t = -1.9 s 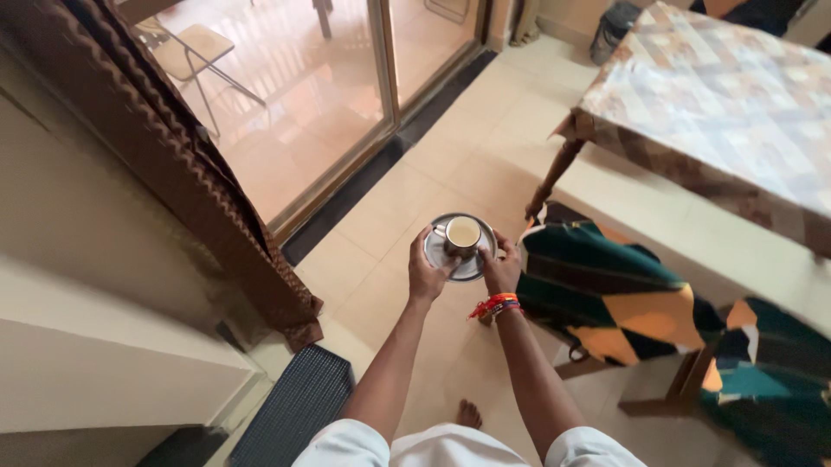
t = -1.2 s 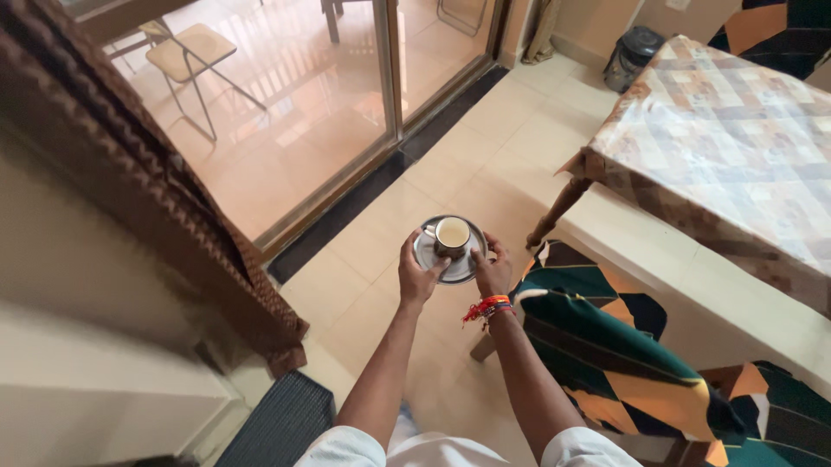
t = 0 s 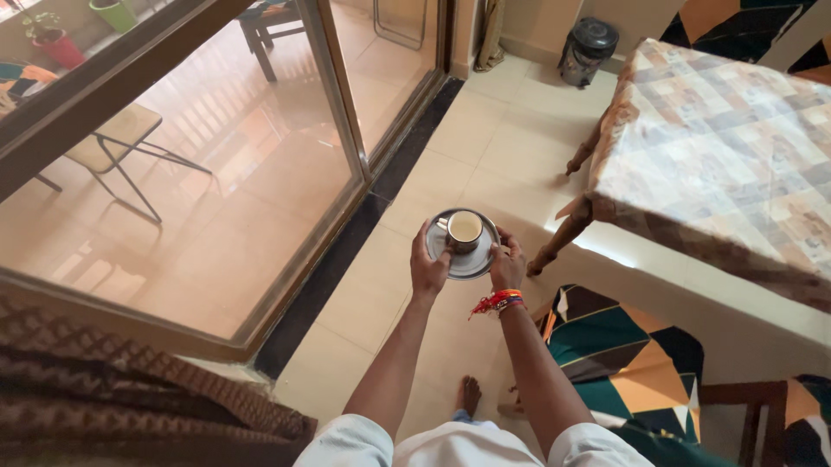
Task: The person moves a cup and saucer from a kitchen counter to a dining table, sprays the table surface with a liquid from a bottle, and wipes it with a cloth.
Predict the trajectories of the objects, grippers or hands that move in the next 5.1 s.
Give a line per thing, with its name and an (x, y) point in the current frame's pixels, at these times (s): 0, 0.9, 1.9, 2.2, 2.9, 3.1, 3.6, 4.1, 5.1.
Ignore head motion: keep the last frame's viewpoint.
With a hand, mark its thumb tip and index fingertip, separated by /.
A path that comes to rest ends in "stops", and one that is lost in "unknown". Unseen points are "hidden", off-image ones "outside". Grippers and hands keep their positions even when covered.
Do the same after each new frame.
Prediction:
steel saucer with cup of tea: (462, 243) (485, 160) (497, 89) (518, 64) (536, 40) (536, 23) (547, 12) (573, 2) outside
left hand: (447, 249)/(427, 220) (472, 157)/(459, 141) (484, 81)/(477, 68) (505, 58)/(498, 43) (525, 32)/(518, 19) (526, 13)/outside outside outside outside
right hand: (495, 247)/(496, 232) (513, 166)/(516, 154) (519, 106)/(524, 96) (541, 76)/(546, 65) (558, 54)/(563, 45) (558, 37)/(564, 28) (566, 30)/(572, 21) (590, 18)/(597, 8) outside

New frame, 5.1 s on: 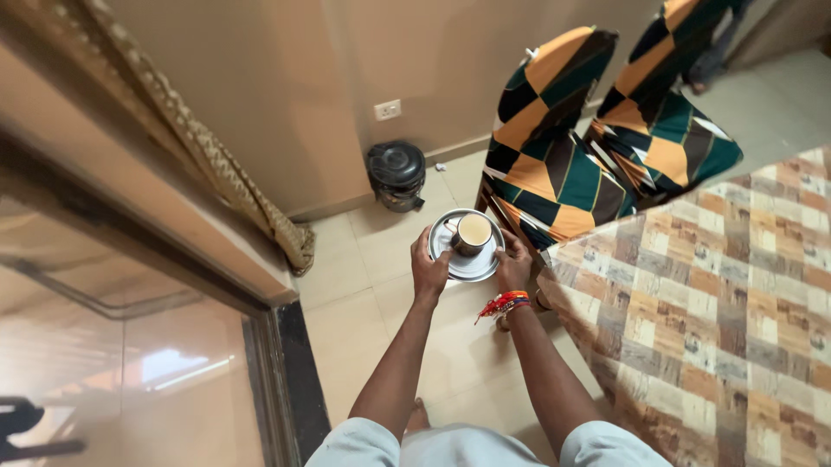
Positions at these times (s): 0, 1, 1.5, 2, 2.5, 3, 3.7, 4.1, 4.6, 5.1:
steel saucer with cup of tea: (467, 244) (585, 223) (645, 235) (670, 250) (671, 273) (673, 281) (683, 279) (689, 281) stops
left hand: (449, 250)/(430, 225) (560, 221)/(554, 200) (614, 228)/(614, 211) (645, 236)/(652, 226) (642, 261)/(649, 254) (639, 272)/(647, 262) (639, 279)/(652, 261) (646, 284)/(656, 260) (638, 285)/(647, 246) (679, 260)/(690, 238)
right hand: (496, 249)/(500, 232) (609, 248)/(622, 233) (666, 263)/(683, 252) (678, 284)/(703, 280) (679, 308)/(705, 302) (674, 314)/(701, 311) (672, 306)/(713, 312) (664, 307)/(715, 314) (661, 306)/(717, 324) (675, 326)/(709, 344)

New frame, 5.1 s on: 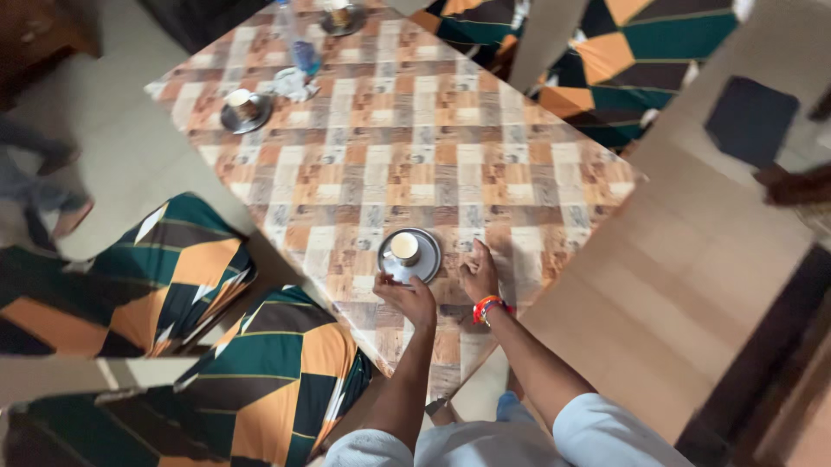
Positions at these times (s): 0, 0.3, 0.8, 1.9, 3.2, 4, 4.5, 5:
left hand: (412, 279)/(382, 272) (455, 255)/(433, 233) (563, 266)/(561, 266) (799, 315)/(776, 286) outside outside outside outside
right hand: (463, 265)/(476, 240) (497, 256)/(513, 237) (616, 277)/(603, 271) (810, 316)/(828, 312) outside outside outside outside

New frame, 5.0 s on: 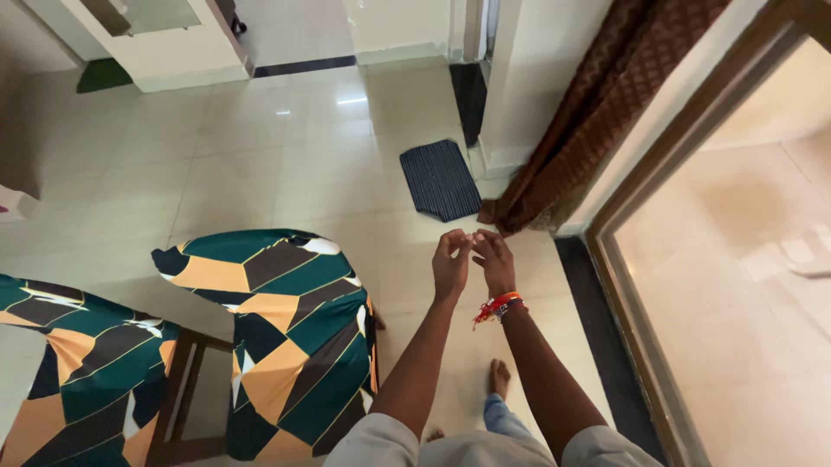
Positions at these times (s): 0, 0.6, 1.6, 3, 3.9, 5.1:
left hand: (469, 238)/(463, 232) (476, 174)/(454, 167) (405, 99)/(393, 98) (351, 34)/(353, 40) (296, 2)/(297, 2) outside
right hand: (480, 236)/(477, 231) (479, 164)/(472, 178) (427, 92)/(424, 98) (377, 27)/(374, 42) (312, 4)/(313, 3) outside

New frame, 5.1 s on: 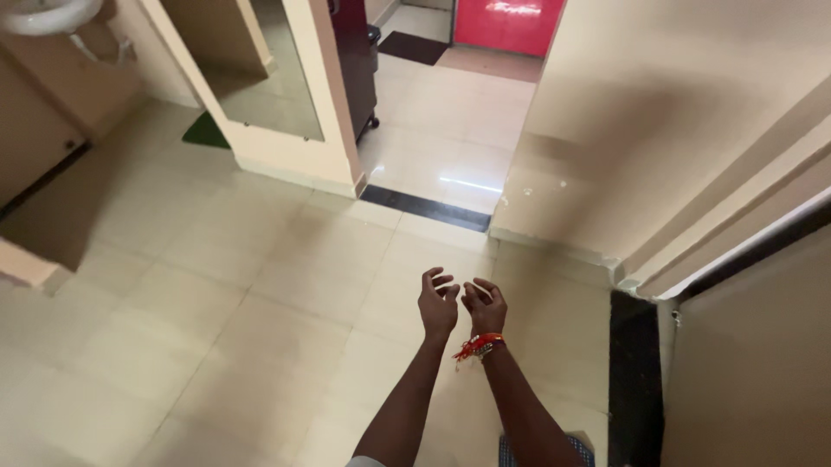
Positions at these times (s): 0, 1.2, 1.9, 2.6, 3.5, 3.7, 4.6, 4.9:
left hand: (456, 286)/(442, 271) (444, 164)/(442, 159) (454, 115)/(448, 113) (442, 74)/(440, 75) (471, 44)/(469, 46) (472, 41)/(470, 44) (469, 11)/(469, 13) (478, 9)/(478, 11)
right hand: (469, 285)/(475, 279) (465, 168)/(469, 165) (483, 113)/(480, 110) (467, 70)/(463, 71) (494, 47)/(490, 51) (492, 45)/(493, 46) (488, 21)/(489, 21) (496, 20)/(496, 19)

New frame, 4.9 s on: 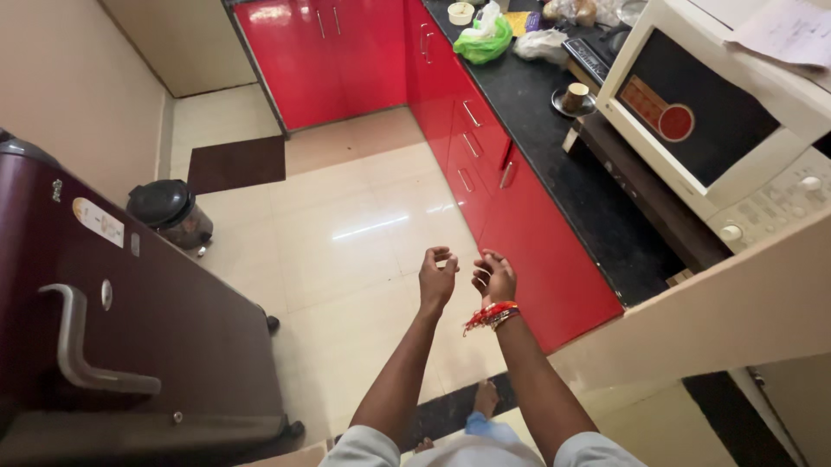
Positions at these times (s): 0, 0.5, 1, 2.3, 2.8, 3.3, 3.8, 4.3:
steel saucer with cup of tea: (573, 100) (573, 100) (573, 100) (573, 100) (573, 100) (577, 92) (557, 89) (552, 94)
left hand: (453, 256)/(446, 250) (466, 208)/(459, 204) (494, 178)/(487, 176) (519, 103)/(516, 102) (539, 86)/(539, 79) (545, 98)/(560, 85) (541, 89)/(553, 79) (540, 93)/(551, 84)
right hand: (489, 256)/(486, 252) (500, 202)/(497, 199) (519, 175)/(517, 173) (527, 116)/(539, 116) (551, 107)/(565, 105) (552, 104)/(559, 106) (549, 108)/(549, 116) (562, 115)/(564, 118)

